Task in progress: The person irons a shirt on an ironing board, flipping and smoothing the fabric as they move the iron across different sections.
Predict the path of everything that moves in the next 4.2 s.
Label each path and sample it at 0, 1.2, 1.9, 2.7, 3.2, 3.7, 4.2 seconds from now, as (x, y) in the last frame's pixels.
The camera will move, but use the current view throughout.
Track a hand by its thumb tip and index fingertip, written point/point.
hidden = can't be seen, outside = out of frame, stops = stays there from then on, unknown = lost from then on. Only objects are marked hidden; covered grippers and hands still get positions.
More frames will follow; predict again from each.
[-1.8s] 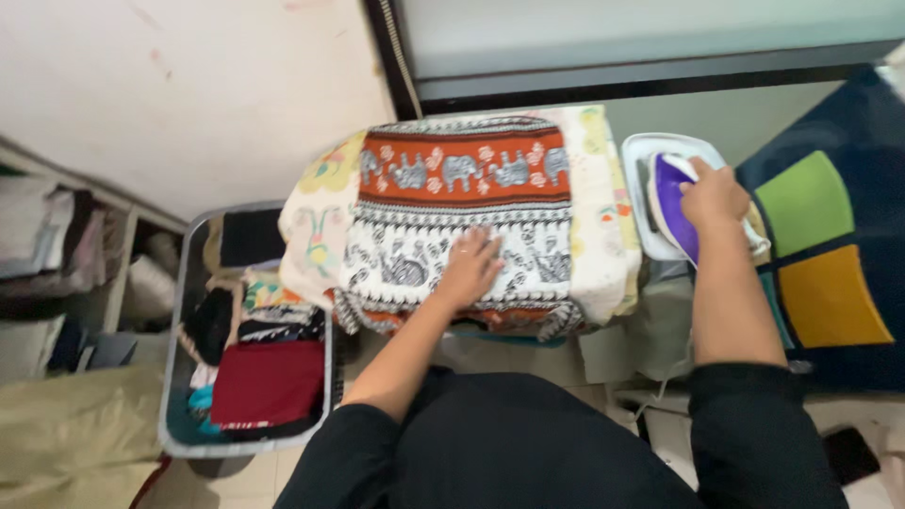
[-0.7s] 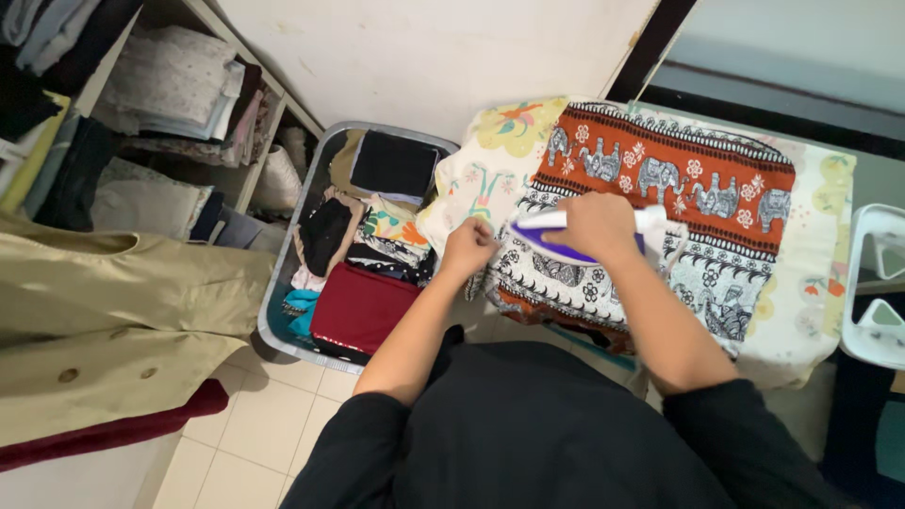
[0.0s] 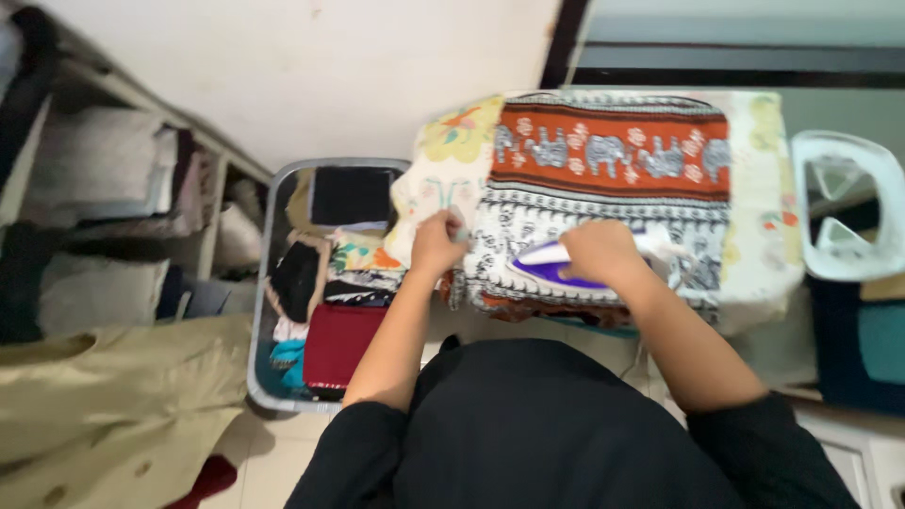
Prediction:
purple and white iron: (588, 263) (645, 211) (557, 130) (731, 210) (652, 143) (653, 150) (742, 150)
left hand: (471, 244)/(457, 228) (500, 175)/(487, 180) (489, 186)/(496, 156) (512, 117)/(485, 119) (505, 104)/(512, 103) (515, 102)/(519, 96) (517, 115)/(520, 99)
right hand: (564, 280)/(570, 255) (609, 205)/(636, 196) (519, 133)/(555, 110) (694, 198)/(733, 194) (618, 123)/(649, 128) (621, 138)/(655, 134) (715, 130)/(753, 133)

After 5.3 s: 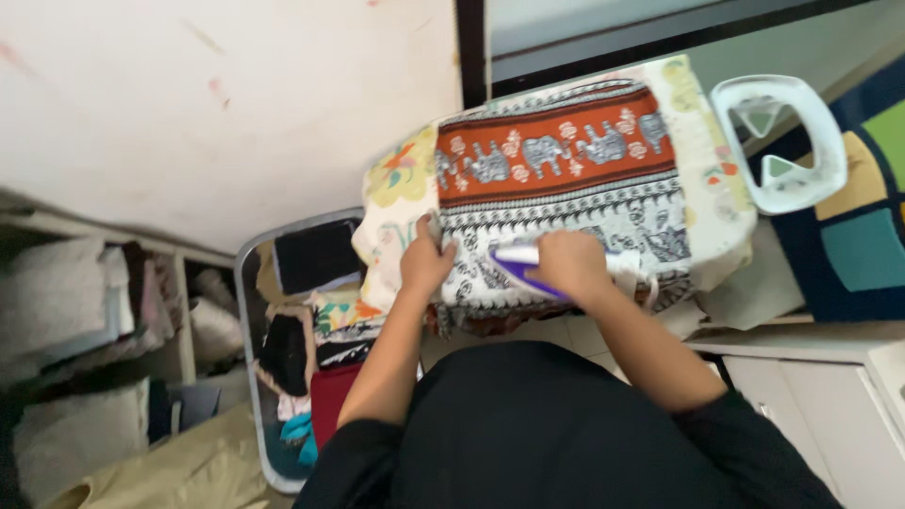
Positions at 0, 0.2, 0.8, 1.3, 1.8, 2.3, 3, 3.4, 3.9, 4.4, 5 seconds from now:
purple and white iron: (557, 269) (529, 211) (448, 191) (518, 287) (606, 260) (520, 152) (660, 164) (725, 235) (744, 161) (852, 152) (819, 173)
orange and white elephant-print shirt: (559, 202) (559, 202) (559, 202) (559, 202) (559, 202) (559, 202) (559, 202) (559, 202) (559, 202) (559, 202) (540, 224)
left hand: (454, 245)/(424, 217) (447, 254)/(424, 238) (435, 260)/(421, 250) (418, 254)/(411, 244) (495, 229)/(478, 201) (494, 229)/(466, 204) (494, 226)/(468, 198) (493, 221)/(468, 193) (551, 225)/(528, 192) (542, 235)/(522, 207) (462, 270)/(428, 264)
right hand: (532, 276)/(549, 260) (519, 198)/(543, 181) (457, 184)/(481, 158) (539, 296)/(541, 270) (575, 266)/(595, 241) (506, 177)/(521, 145) (615, 180)/(632, 153) (653, 238)/(676, 223) (661, 161)/(696, 133) (762, 148)/(792, 126) (609, 215)/(615, 203)

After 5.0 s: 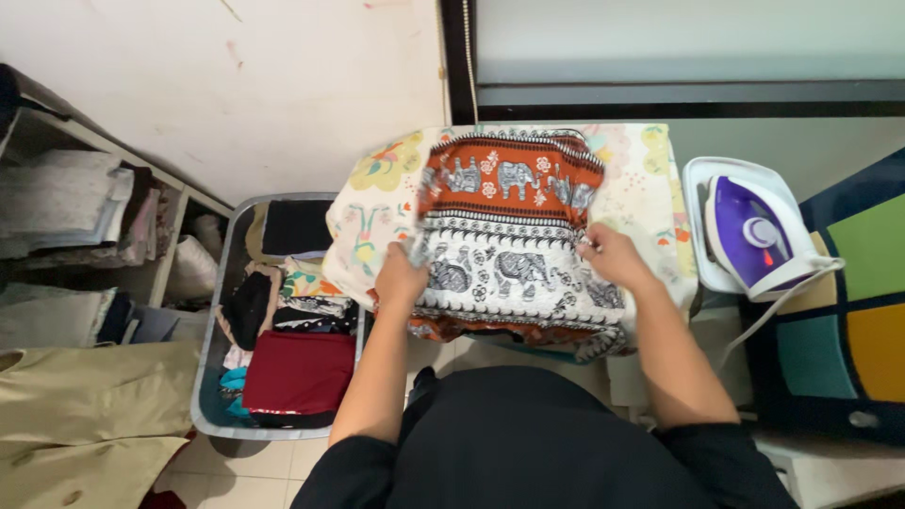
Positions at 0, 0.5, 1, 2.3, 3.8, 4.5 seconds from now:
orange and white elephant-print shirt: (509, 239) (470, 202) (519, 214) (536, 132) (555, 113) (526, 228)
left hand: (427, 264)/(399, 251) (438, 98)/(432, 68) (473, 270)/(491, 256) (375, 142)/(383, 133) (374, 37)/(380, 59) (424, 271)/(406, 248)
right hand: (580, 248)/(589, 239) (623, 253)/(643, 237) (589, 246)/(586, 246) (700, 146)/(707, 151) (738, 130)/(741, 108) (628, 310)/(631, 313)

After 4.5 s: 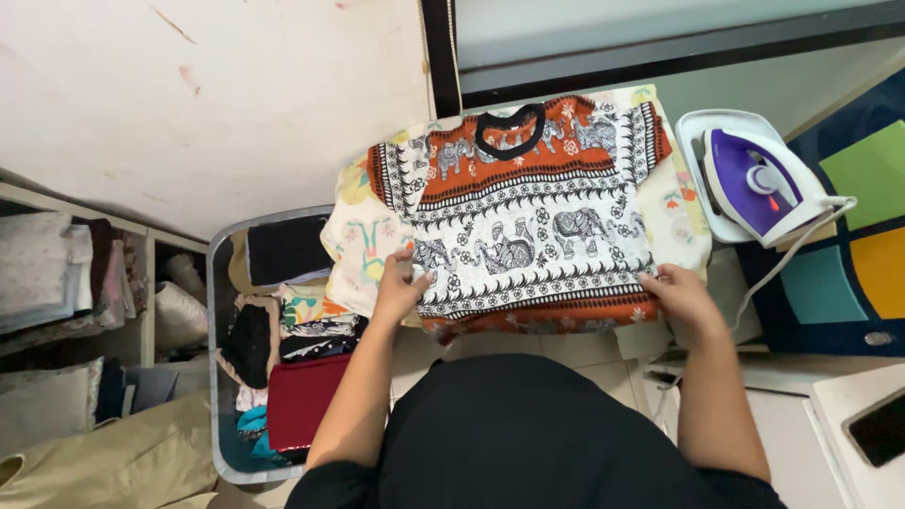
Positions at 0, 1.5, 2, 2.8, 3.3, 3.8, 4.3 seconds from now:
purple and white iron: (758, 185) (758, 185) (758, 185) (758, 185) (641, 249) (468, 202) (439, 229)
left hand: (430, 277)/(406, 257) (436, 129)/(416, 123) (433, 158)/(414, 135) (589, 238)/(573, 198) (472, 266)/(461, 235) (409, 274)/(400, 281) (412, 278)/(405, 284)
right hand: (639, 277)/(640, 279) (602, 115)/(610, 99) (595, 129)/(606, 99) (749, 174)/(784, 137) (604, 232)/(639, 217) (436, 199)/(462, 183) (412, 238)/(432, 212)

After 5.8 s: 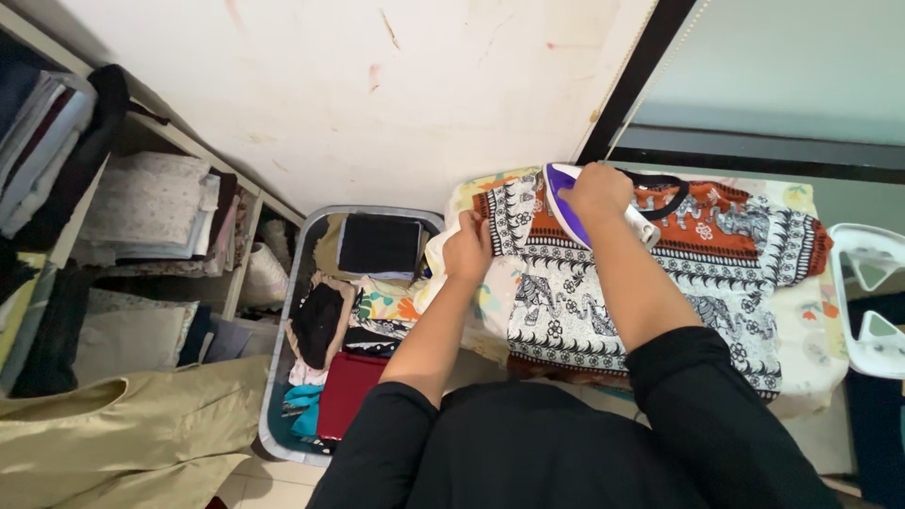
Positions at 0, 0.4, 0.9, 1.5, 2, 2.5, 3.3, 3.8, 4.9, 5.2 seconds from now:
purple and white iron: (591, 208) (617, 304) (754, 352) (741, 278) (766, 240) (750, 223) (809, 352) (791, 323) (838, 343) (832, 332)
orange and white elephant-print shirt: (643, 280) (643, 280) (643, 280) (643, 280) (643, 280) (643, 280) (643, 280) (643, 280) (614, 308) (612, 313)
left hand: (486, 222)/(475, 216) (484, 224)/(474, 219) (556, 270)/(520, 232) (527, 272)/(534, 251) (585, 283)/(581, 263) (582, 281)/(579, 260) (636, 285)/(633, 253) (641, 284)/(637, 254) (577, 269)/(568, 241) (602, 256)/(589, 235)
right hand: (559, 196)/(589, 191) (591, 305)/(614, 289) (715, 345)/(752, 336) (703, 269)/(737, 259) (734, 223)/(775, 221) (718, 209)/(756, 201) (768, 335)/(806, 332) (759, 310)/(793, 304) (801, 320)/(840, 316) (767, 276)/(802, 255)

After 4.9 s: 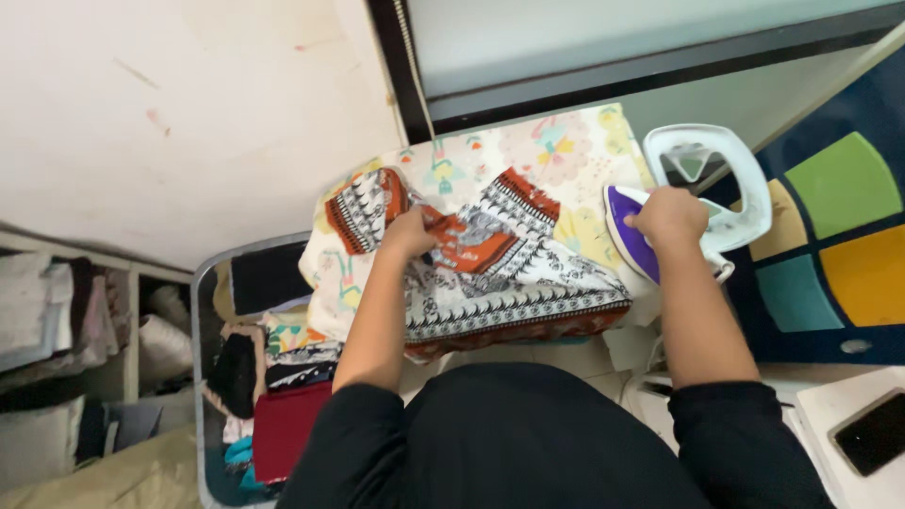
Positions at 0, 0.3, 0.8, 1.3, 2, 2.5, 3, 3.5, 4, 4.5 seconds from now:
purple and white iron: (656, 235) (649, 227) (649, 227) (622, 211) (546, 211) (493, 205) (482, 216) (540, 235) (615, 192) (631, 200)
left hand: (439, 245)/(425, 221) (450, 226)/(434, 210) (508, 175)/(499, 175) (469, 226)/(450, 215) (431, 233)/(432, 227) (431, 243)/(435, 237) (431, 243)/(432, 234) (435, 242)/(436, 234) (432, 239)/(435, 230) (463, 219)/(461, 199)
right hand: (626, 225)/(655, 211) (585, 197)/(603, 169) (563, 213)/(570, 206) (584, 199)/(627, 192) (508, 207)/(543, 193) (461, 204)/(490, 186) (453, 222)/(480, 198) (505, 239)/(531, 216) (584, 181)/(622, 173) (533, 205)/(531, 183)

